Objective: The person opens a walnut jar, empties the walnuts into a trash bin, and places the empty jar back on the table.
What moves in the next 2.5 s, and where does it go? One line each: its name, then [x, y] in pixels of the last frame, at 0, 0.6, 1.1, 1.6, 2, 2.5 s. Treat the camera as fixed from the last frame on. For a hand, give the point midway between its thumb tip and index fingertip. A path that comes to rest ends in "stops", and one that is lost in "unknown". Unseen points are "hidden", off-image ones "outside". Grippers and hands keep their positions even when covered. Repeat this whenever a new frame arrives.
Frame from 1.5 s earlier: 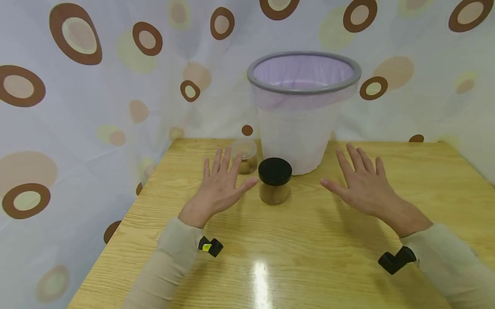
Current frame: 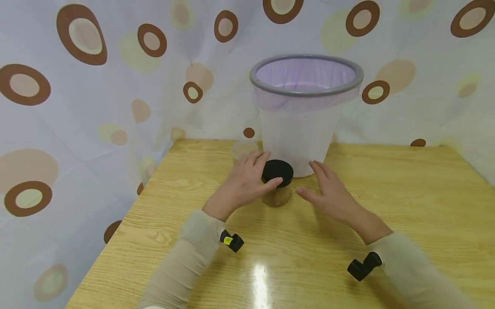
large clear plastic jar: [277, 193] [277, 193] [286, 192] [291, 191] [295, 189] [299, 185]
bunch of brown walnuts: [277, 197] hidden hidden hidden hidden [297, 193]
left hand: [279, 165] [290, 168] [290, 170] [292, 168] [294, 165] [294, 162]
right hand: [307, 174] [295, 181] [283, 181] [288, 176] [291, 176] [297, 181]

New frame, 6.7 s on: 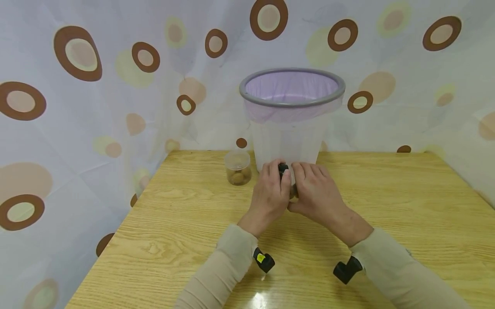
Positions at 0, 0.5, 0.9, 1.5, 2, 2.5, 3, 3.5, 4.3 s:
black round jar lid: [283, 171] [282, 175] [283, 181] stops
left hand: [289, 166] [292, 167] [296, 176] [290, 175] [288, 174] [292, 179] [290, 180] [287, 176] [292, 181]

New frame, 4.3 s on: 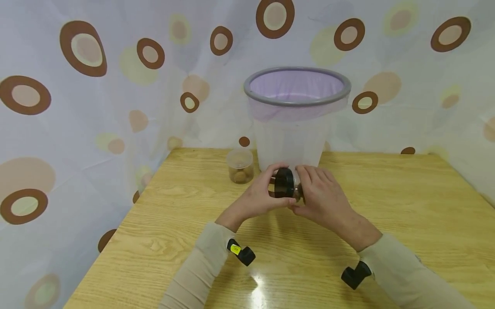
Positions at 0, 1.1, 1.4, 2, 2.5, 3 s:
black round jar lid: [284, 183] [274, 184] [272, 186] [272, 202] [271, 208] [266, 206]
large clear plastic jar: [299, 185] [298, 184] [303, 181] [313, 174] [328, 163] [342, 154]
bunch of brown walnuts: hidden [300, 191] [304, 188] [314, 181] [331, 170] [344, 161]
left hand: [295, 180] [284, 177] [282, 185] [282, 202] [281, 207] [274, 174]
right hand: [297, 187] [303, 186] [309, 183] [318, 175] [330, 165] [340, 158]

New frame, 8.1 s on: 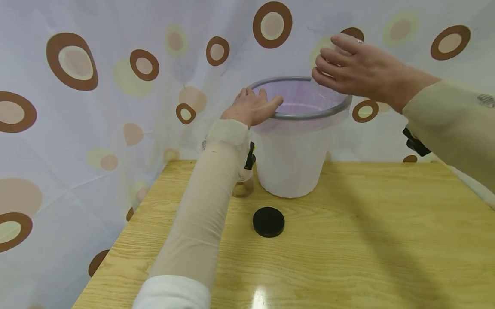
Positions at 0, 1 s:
large clear plastic jar: [333, 72] [332, 56]

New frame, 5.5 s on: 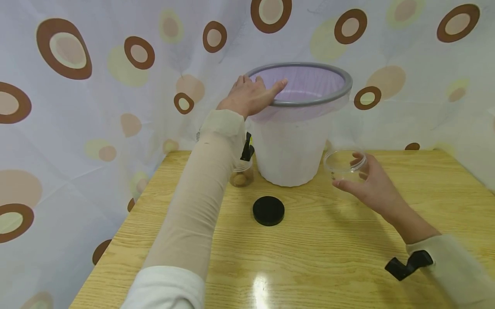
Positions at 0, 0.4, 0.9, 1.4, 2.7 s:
large clear plastic jar: [346, 170] [336, 179] [334, 189] [337, 192] [337, 192]
right hand: [347, 166] [337, 177] [335, 184] [339, 189] [343, 167]

